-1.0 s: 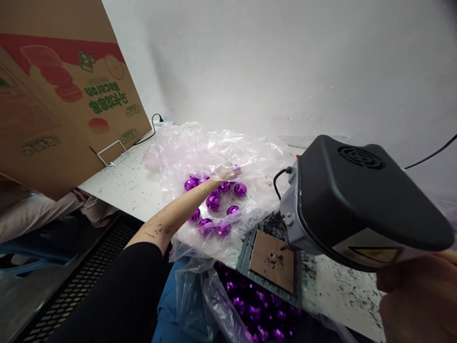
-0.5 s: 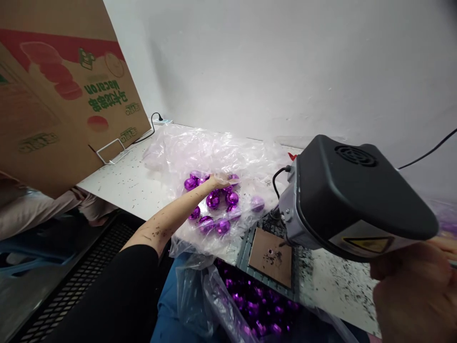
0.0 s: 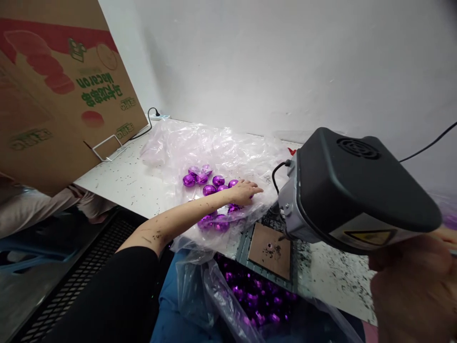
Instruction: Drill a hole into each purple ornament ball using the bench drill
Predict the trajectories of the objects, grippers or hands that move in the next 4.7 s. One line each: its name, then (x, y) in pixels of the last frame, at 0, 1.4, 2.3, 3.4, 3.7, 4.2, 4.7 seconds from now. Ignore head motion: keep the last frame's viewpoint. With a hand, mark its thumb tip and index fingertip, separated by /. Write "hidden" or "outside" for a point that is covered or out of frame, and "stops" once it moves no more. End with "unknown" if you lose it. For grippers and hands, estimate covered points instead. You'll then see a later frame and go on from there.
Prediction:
purple ornament ball: hidden (254, 240) (269, 241) (271, 243) (270, 243) (272, 242) (275, 239)
drill feed lever with red grip: hidden (438, 206) (440, 205) (401, 305) (383, 300) (374, 297) (427, 281)
left hand: (250, 198)/(260, 193) (255, 237)/(258, 234) (278, 252)/(276, 233) stops

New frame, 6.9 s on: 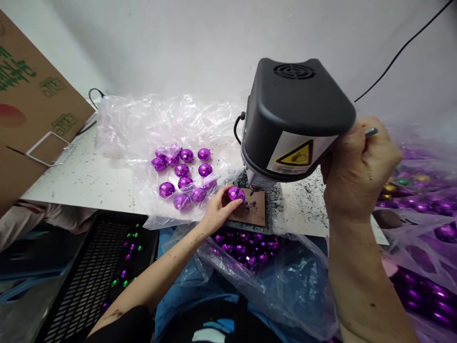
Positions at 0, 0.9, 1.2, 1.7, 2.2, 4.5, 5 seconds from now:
purple ornament ball: (236, 195) (251, 201) (251, 202) (250, 203) (250, 202) hidden hidden
purple ornament ball: (198, 195) (198, 195) (198, 195) (198, 195) (198, 195) (195, 179) (236, 205)
drill feed lever with red grip: (364, 134) (367, 134) (354, 185) (328, 217) (323, 223) hidden (368, 135)
left hand: (242, 199)/(237, 187) (256, 208)/(253, 194) (255, 208)/(253, 194) (256, 209)/(255, 197) (256, 210)/(255, 197) (196, 180)/(198, 170) (239, 206)/(237, 193)
right hand: (353, 119)/(329, 142) (361, 119)/(329, 142) (326, 173)/(323, 173) (303, 205)/(303, 204) (302, 209)/(296, 204) (344, 120)/(333, 142) (343, 121)/(325, 138)

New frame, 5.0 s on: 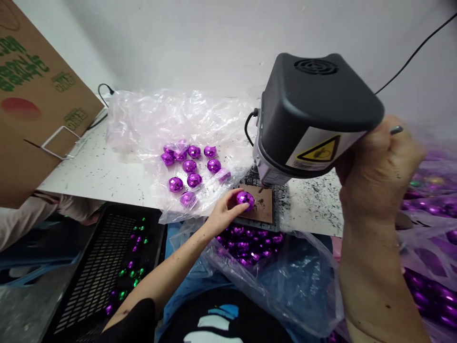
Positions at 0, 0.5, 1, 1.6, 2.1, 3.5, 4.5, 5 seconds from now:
purple ornament ball: (244, 201) (257, 197) (258, 197) (258, 198) (258, 198) hidden hidden hidden
purple ornament ball: (214, 166) (214, 166) (214, 166) (214, 166) (214, 166) (214, 166) (238, 194) (249, 195)
drill feed lever with red grip: (390, 132) (393, 131) (366, 172) (342, 210) (340, 215) hidden hidden (388, 116)
left hand: (247, 202)/(245, 189) (263, 203)/(257, 190) (262, 203)/(258, 193) (262, 204)/(259, 192) (263, 204)/(260, 193) (261, 249)/(258, 217) (240, 191)/(242, 188) (256, 200)/(251, 186)

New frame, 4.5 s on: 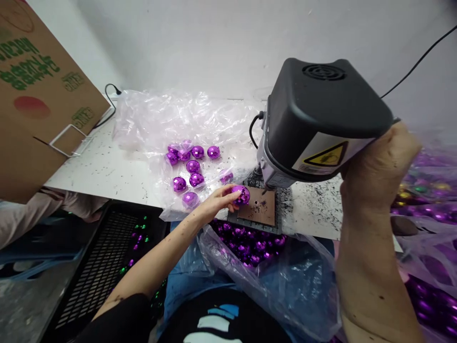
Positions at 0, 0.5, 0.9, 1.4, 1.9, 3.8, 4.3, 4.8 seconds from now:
purple ornament ball: (241, 195) (252, 196) (260, 200) (261, 200) (260, 200) hidden hidden hidden
purple ornament ball: (190, 199) (190, 199) (190, 199) (190, 199) (190, 199) (196, 200) (221, 199) (247, 195)
drill feed lever with red grip: hidden (395, 122) (396, 122) (374, 194) (344, 214) hidden hidden hidden
left hand: (243, 192)/(245, 189) (258, 201)/(254, 187) (265, 207)/(262, 192) (266, 207)/(263, 192) (266, 207)/(263, 192) (199, 202)/(194, 195) (226, 206)/(219, 188) (252, 198)/(248, 186)
right hand: (382, 108)/(355, 139) (385, 108)/(351, 139) (384, 107)/(352, 139) (350, 181)/(342, 181) (321, 203)/(317, 196) unknown

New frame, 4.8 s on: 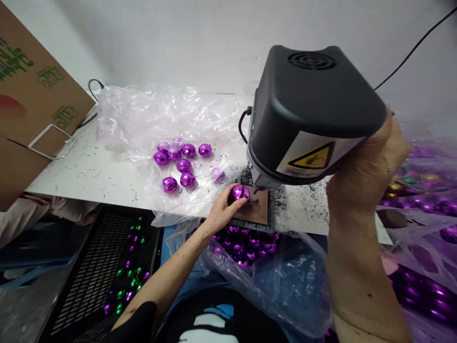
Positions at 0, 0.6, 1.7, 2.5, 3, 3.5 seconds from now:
purple ornament ball: (240, 194) (252, 200) (254, 199) (253, 199) (248, 214) hidden
drill feed lever with red grip: hidden hidden (336, 217) (318, 218) (382, 159) (381, 148)
left hand: (245, 197)/(241, 185) (260, 206)/(252, 191) (259, 205)/(254, 192) (259, 204)/(253, 192) (257, 221)/(250, 204) (203, 163)/(209, 161)
right hand: (384, 107)/(342, 138) (381, 109)/(344, 138) (305, 200)/(309, 208) (299, 201)/(292, 209) (365, 139)/(343, 154) (352, 130)/(346, 161)

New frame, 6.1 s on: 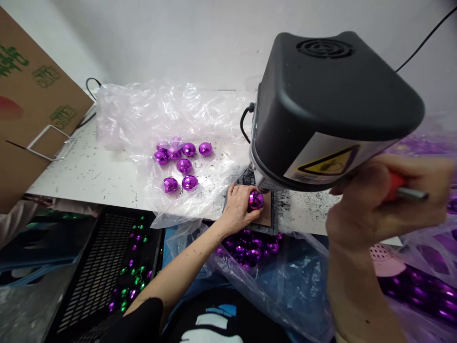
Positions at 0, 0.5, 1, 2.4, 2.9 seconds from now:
drill feed lever with red grip: hidden (348, 222) (339, 225) hidden hidden
left hand: (259, 207)/(257, 192) (259, 207)/(257, 191) (259, 207)/(257, 191) (253, 265)/(253, 233) (189, 188)/(196, 174)

